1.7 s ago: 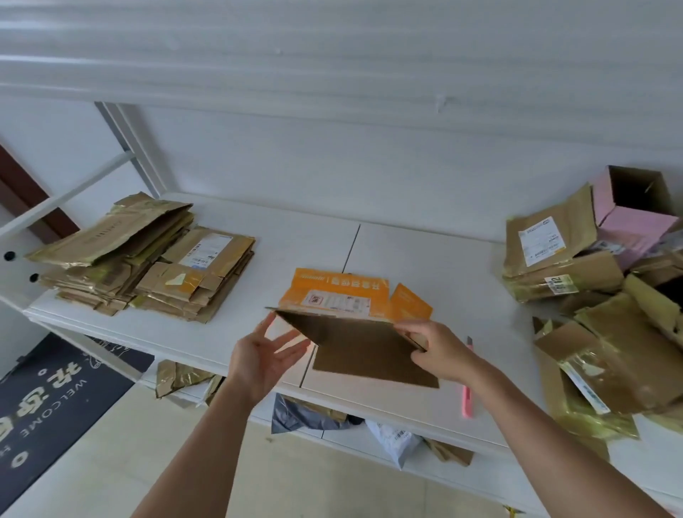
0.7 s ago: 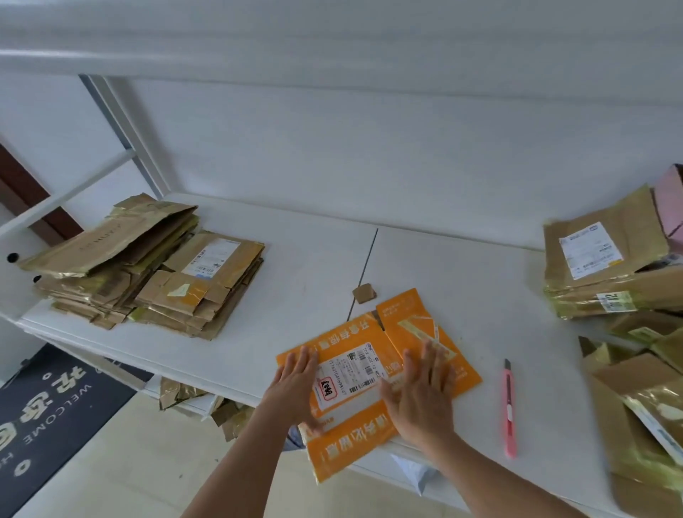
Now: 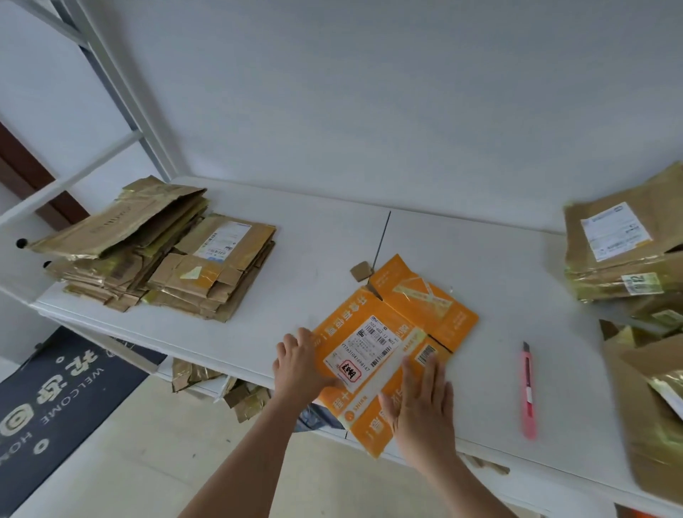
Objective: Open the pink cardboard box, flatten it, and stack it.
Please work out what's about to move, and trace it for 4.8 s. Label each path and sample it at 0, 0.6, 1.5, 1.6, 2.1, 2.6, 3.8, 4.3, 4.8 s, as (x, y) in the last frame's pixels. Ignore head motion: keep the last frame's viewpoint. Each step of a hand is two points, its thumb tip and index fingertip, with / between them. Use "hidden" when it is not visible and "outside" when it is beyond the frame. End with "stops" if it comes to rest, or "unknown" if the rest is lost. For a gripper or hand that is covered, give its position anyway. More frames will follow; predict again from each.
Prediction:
orange cardboard box: (386, 350) (291, 245) (40, 209) (39, 208) (48, 214) outside hidden hidden hidden
small brown box with blue-white label: (662, 374) hidden hidden hidden hidden hidden outside (537, 311) (454, 332)
left hand: (344, 376)/(311, 333) (247, 285)/(254, 293) (96, 252)/(82, 239) (100, 253)/(88, 236) (96, 259)/(85, 245) (116, 247)/(122, 204) (609, 345)/(613, 301) (506, 298)/(508, 302) (403, 308)/(399, 321)
right hand: (383, 391)/(408, 371) (342, 311)/(370, 273) (125, 243)/(151, 226) (119, 244)/(142, 220) (121, 249)/(140, 229) (158, 241)/(172, 213) outside (609, 337)/(644, 332) (445, 341)/(477, 306)

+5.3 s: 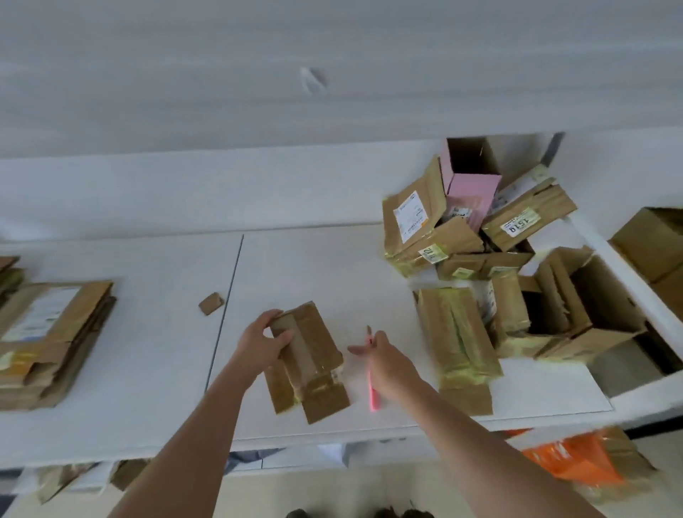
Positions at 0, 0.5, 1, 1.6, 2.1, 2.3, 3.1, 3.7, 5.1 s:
small brown box with blue-white label: (306, 358) (314, 376) (312, 376) (314, 375) (312, 378) (309, 380) (309, 379) (310, 378) (328, 368)
pink utility knife: (372, 372) (372, 359) (370, 335) (333, 310) (312, 335) (319, 340) (311, 352) (327, 371) (428, 387)
left hand: (289, 329)/(284, 311) (291, 354)/(280, 333) (290, 356)/(275, 333) (290, 354)/(274, 336) (290, 355)/(275, 337) (290, 354)/(275, 336) (288, 354)/(273, 336) (287, 353)/(274, 337) (309, 356)/(284, 366)
right hand: (356, 363)/(353, 347) (383, 344)/(381, 336) (386, 325)/(384, 321) (328, 300)/(329, 302) (301, 326)/(306, 327) (307, 325)/(315, 333) (297, 336)/(307, 342) (308, 352)/(321, 360) (398, 362)/(399, 371)

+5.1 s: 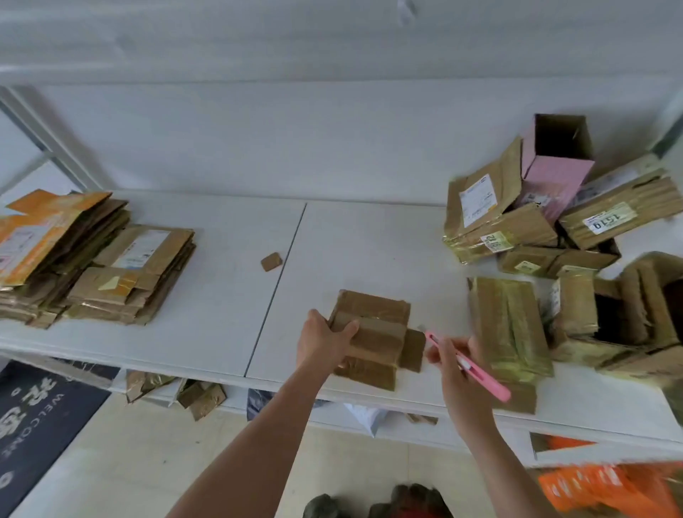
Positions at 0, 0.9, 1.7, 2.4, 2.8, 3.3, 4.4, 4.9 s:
small brown box with blue-white label: (370, 334) (374, 334) (374, 336) (374, 338) (376, 329) (371, 317) (348, 326) (348, 327)
pink utility knife: (468, 366) (450, 342) (447, 342) (450, 373) (468, 381) (441, 370) (422, 333) (413, 323)
left hand: (354, 320)/(330, 325) (366, 345)/(350, 296) (365, 345)/(350, 297) (365, 346)/(351, 298) (371, 331)/(343, 293) (373, 316)/(351, 263) (354, 338)/(324, 293) (352, 338)/(323, 293)
right hand: (441, 341)/(441, 350) (431, 318)/(432, 327) (430, 319)/(433, 331) (426, 348)/(433, 361) (441, 356)/(447, 370) (421, 341)/(424, 353) (403, 311)/(405, 321) (397, 303)/(400, 314)

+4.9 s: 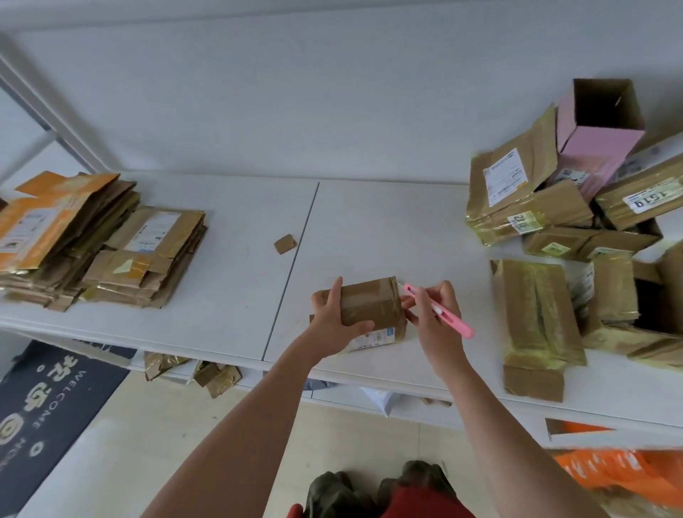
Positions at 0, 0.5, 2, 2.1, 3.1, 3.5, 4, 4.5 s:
small brown box with blue-white label: (366, 312) (366, 313) (368, 313) (368, 314) (326, 319) (335, 317) (317, 306) (321, 318)
pink utility knife: (437, 309) (441, 310) (436, 339) (390, 352) stops
left hand: (371, 324)/(339, 277) (371, 324)/(337, 278) (372, 327)/(339, 277) (372, 327)/(339, 278) (319, 327)/(308, 312) (319, 328)/(305, 312) (313, 301)/(288, 303) (300, 351)/(292, 313)
right hand: (418, 288)/(422, 299) (420, 292)/(428, 305) (450, 309)/(430, 293) (414, 291)/(400, 270) (323, 308)/(346, 295) (354, 280)/(377, 296) (333, 278)/(344, 299) (344, 281)/(356, 303)

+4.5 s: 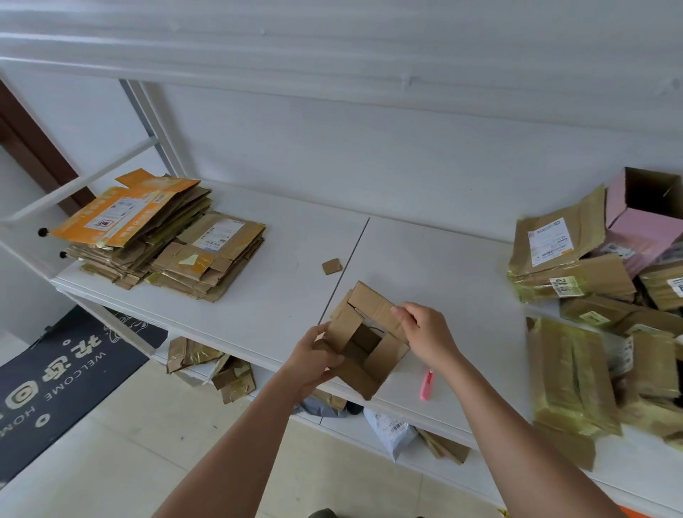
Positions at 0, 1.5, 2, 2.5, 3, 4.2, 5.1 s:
small brown box with blue-white label: (365, 337) (355, 344) (366, 328) (372, 318) (363, 319) (351, 350) (331, 341)
left hand: (340, 364)/(337, 328) (303, 322)/(324, 354) (335, 343)/(334, 325) (354, 320)/(343, 311) (330, 313)/(333, 308) (341, 355)/(325, 327) (494, 370)/(498, 362)
right hand: (393, 307)/(402, 329) (407, 376)/(373, 340) (403, 325)/(407, 297) (414, 319)/(406, 309) (392, 320)/(396, 321) (359, 359)/(375, 331) (568, 396)/(608, 375)

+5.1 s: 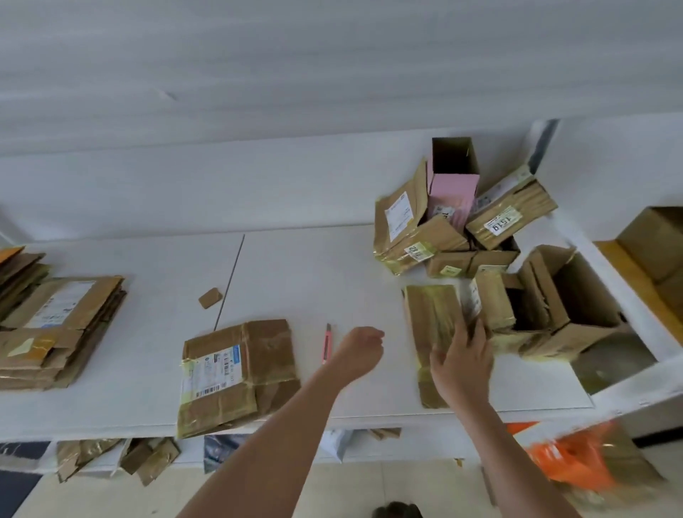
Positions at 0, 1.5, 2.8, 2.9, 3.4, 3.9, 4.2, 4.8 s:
long brown box with yellow tape: (435, 333) (290, 338) (382, 355) (381, 355) (382, 356) (382, 357) (384, 357) (390, 361)
pink utility knife: (327, 344) (361, 354) (391, 324) (390, 324) (387, 330) (399, 343) (420, 361) (466, 392)
left hand: (374, 350)/(379, 340) (276, 352)/(269, 351) (366, 349)/(349, 347) (366, 349)/(349, 347) (364, 348)/(348, 348) (364, 349)/(342, 355) (365, 350)/(346, 359) (371, 356)/(329, 341)
right hand: (438, 349)/(462, 319) (362, 348)/(361, 346) (374, 318)/(367, 313) (373, 317)/(366, 313) (369, 323)/(365, 320) (380, 337)/(377, 339) (397, 357)/(393, 359) (431, 385)/(431, 393)

